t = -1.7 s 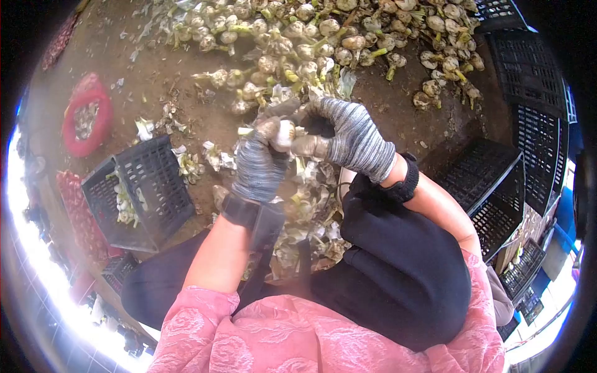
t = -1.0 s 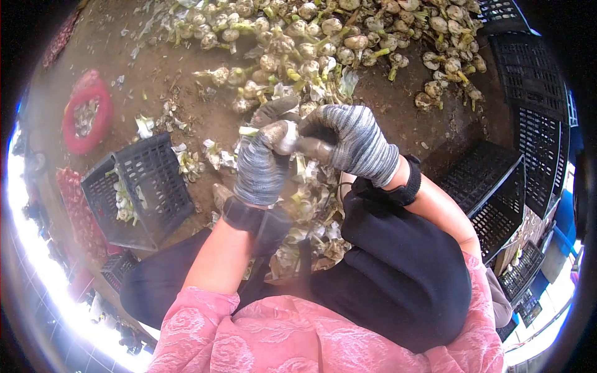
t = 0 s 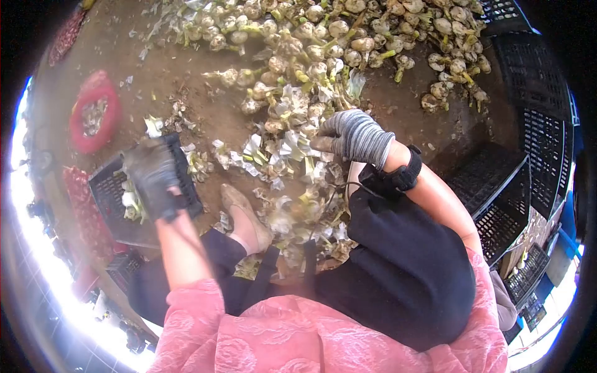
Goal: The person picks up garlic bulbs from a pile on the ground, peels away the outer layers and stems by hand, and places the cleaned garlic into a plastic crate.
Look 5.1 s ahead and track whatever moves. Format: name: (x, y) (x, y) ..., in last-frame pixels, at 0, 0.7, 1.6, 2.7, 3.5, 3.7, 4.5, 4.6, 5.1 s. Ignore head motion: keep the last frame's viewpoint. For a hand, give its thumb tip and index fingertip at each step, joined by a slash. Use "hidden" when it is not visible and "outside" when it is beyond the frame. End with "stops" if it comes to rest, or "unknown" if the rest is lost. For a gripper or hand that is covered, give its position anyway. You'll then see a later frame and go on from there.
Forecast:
garlic bulb with short stem: hidden (278, 114) (309, 127) (313, 132) (307, 129) (307, 120) (311, 111) stops
left hand: (145, 147)/(151, 139) (284, 115)/(272, 98) (328, 145)/(308, 109) (301, 140)/(312, 110) (299, 127)/(306, 111) (293, 117)/(302, 106) (304, 119)/(298, 107) (304, 122)/(296, 111) (273, 112)/(282, 106)
right hand: (323, 147)/(323, 136) (316, 137)/(326, 120) (329, 127)/(330, 111) (363, 98)/(349, 94) (328, 129)/(328, 115) (330, 128)/(327, 105) (329, 139)/(320, 127) (329, 142)/(318, 132) (334, 130)/(329, 117)

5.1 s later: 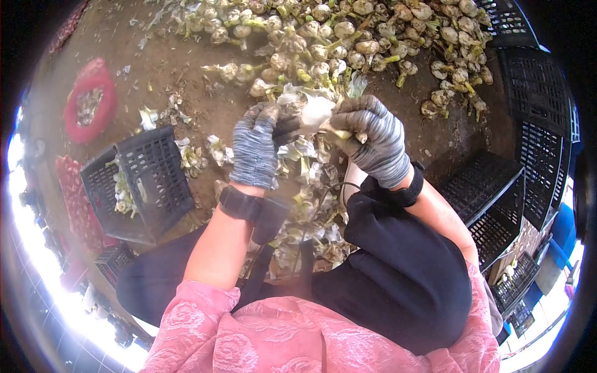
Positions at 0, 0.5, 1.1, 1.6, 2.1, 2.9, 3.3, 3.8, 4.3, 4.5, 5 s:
garlic bulb with short stem: (316, 112) (322, 105) (323, 104) (319, 113) (110, 140) hidden hidden hidden hidden hidden hidden
large garlic bulb with long stem: (430, 109) (430, 109) (430, 109) (430, 109) (393, 105) (322, 104) (323, 113) (319, 121) (309, 115) (302, 115) (303, 132)
left hand: (275, 111)/(284, 105) (301, 114)/(299, 103) (303, 118)/(300, 109) (290, 133)/(290, 113) (121, 136)/(125, 131) (350, 132)/(320, 87) (358, 141)/(318, 89) (349, 142)/(315, 95) (297, 108)/(321, 101) (328, 133)/(304, 91) (308, 148)/(309, 105)
right hand: (337, 135)/(335, 121) (343, 122)/(347, 104) (342, 120)/(345, 104) (343, 121)/(341, 107) (423, 94)/(428, 82) (354, 99)/(354, 82) (353, 108)/(354, 80) (358, 116)/(352, 75) (351, 126)/(343, 92) (349, 127)/(338, 93) (373, 105)/(359, 84)

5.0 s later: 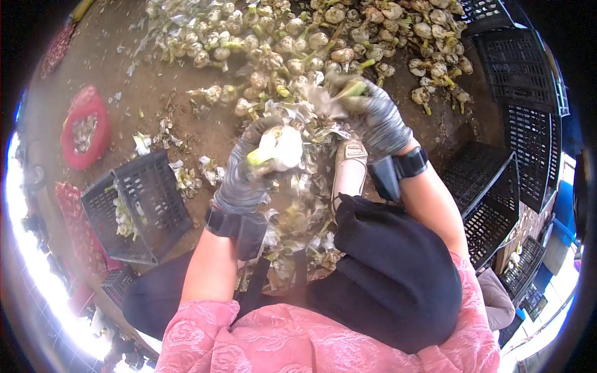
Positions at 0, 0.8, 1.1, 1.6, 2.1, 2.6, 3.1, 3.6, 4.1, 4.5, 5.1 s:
large garlic bulb with long stem: (281, 147) (286, 150) (290, 147) (280, 143) (285, 151) (282, 152) (284, 147) (278, 153) (285, 160) (281, 158) (152, 161)
left hand: (281, 162)/(281, 121) (292, 164)/(283, 123) (287, 172)/(283, 119) (295, 160)/(280, 122) (305, 162)/(289, 130) (295, 159)/(289, 130) (300, 173)/(282, 122) (298, 170)/(280, 127) (299, 179)/(287, 137) (292, 184)/(279, 132) (140, 157)/(151, 141)
right hand: (341, 114)/(328, 95) (318, 125)/(319, 118) (319, 126)/(319, 116) (308, 143)/(298, 122) (301, 158)/(301, 123) (306, 160)/(300, 134) (313, 126)/(317, 116) (306, 132)/(307, 123) (304, 153)/(300, 147) (306, 142)/(307, 133) (303, 138)/(302, 129)

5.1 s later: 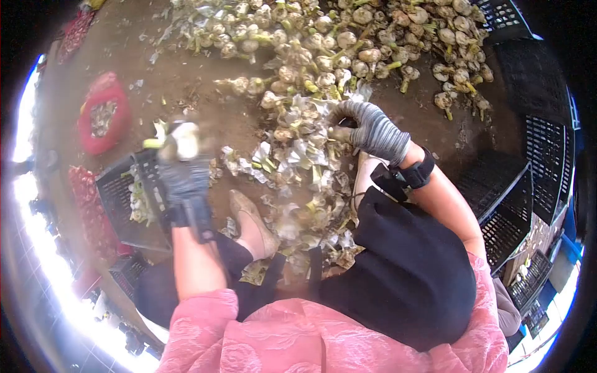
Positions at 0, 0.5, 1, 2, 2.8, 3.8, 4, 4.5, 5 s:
large garlic bulb with long stem: (185, 141) (294, 134) (297, 132) hidden hidden hidden hidden hidden hidden
garlic bulb with long slender stem: hidden hidden hidden hidden hidden hidden hidden (324, 125) (341, 128)
left hand: (169, 138)/(181, 123) (271, 109)/(295, 109) (273, 108)/(296, 108) (308, 123)/(304, 94) (277, 158)/(271, 146) (318, 165)/(311, 146) (308, 131)/(305, 124) (333, 136)/(325, 113) (357, 151)/(338, 113)
right hand: (334, 132)/(332, 123) (303, 132)/(299, 141) (313, 132)/(312, 134) (344, 119)/(330, 94) (342, 143)/(345, 139) (359, 127)/(357, 113) (359, 120)/(352, 103) (367, 97)/(371, 85) (355, 122)/(348, 102)

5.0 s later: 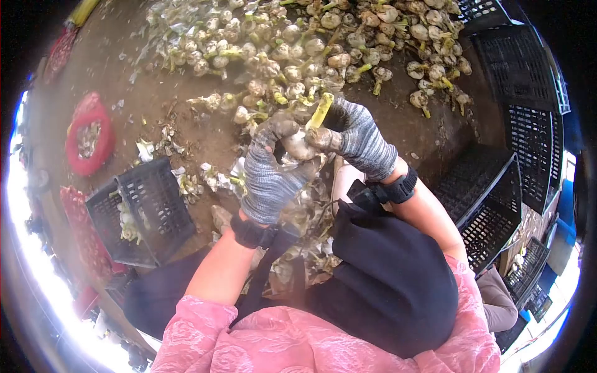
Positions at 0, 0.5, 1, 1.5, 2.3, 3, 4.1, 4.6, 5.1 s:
garlic bulb with long slender stem: (298, 144) (283, 144) (275, 141) (275, 147) (281, 157) (274, 158) (264, 152) hidden hidden
garlic bulb with yellow-green stem: (310, 159) (310, 159) (310, 159) hidden hidden hidden hidden hidden (284, 146)
left hand: (319, 164)/(294, 128) (296, 156)/(276, 122) (284, 151)/(273, 121) (281, 163)/(275, 127) (286, 171)/(276, 132) (288, 172)/(272, 136) (250, 151)/(252, 132) (174, 151)/(177, 146) (301, 159)/(280, 132)
right hand: (310, 137)/(306, 115) (307, 142)/(300, 123) (309, 141)/(301, 127) (309, 158)/(300, 130) (317, 117)/(314, 111) (298, 160)/(297, 142) (301, 137)/(301, 130) (321, 168)/(313, 162) (300, 132)/(302, 124)

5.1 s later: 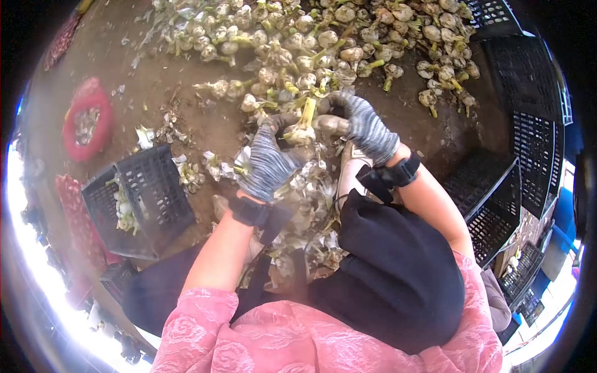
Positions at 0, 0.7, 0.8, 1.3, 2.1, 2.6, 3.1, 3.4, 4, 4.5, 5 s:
garlic bulb with yellow-green stem: (299, 135) (297, 145) (296, 144) (287, 138) (284, 134) (288, 143) (287, 138) (290, 140) (280, 140) hidden hidden
left hand: (319, 149)/(296, 121) (318, 161)/(293, 126) (316, 160)/(290, 125) (266, 131)/(292, 116) (295, 145)/(287, 116) (291, 157)/(286, 119) (297, 159)/(283, 118) (301, 162)/(290, 120) (281, 154)/(275, 113) (107, 179)/(111, 175) (254, 120)/(252, 106)
right hand: (319, 121)/(320, 114) (311, 139)/(308, 117) (313, 139)/(308, 117) (316, 132)/(309, 117) (314, 134)/(309, 127) (353, 98)/(340, 88) (315, 140)/(317, 121) (316, 140)/(320, 128) (324, 157)/(314, 145) (326, 111)/(325, 93) (306, 96)/(302, 87)

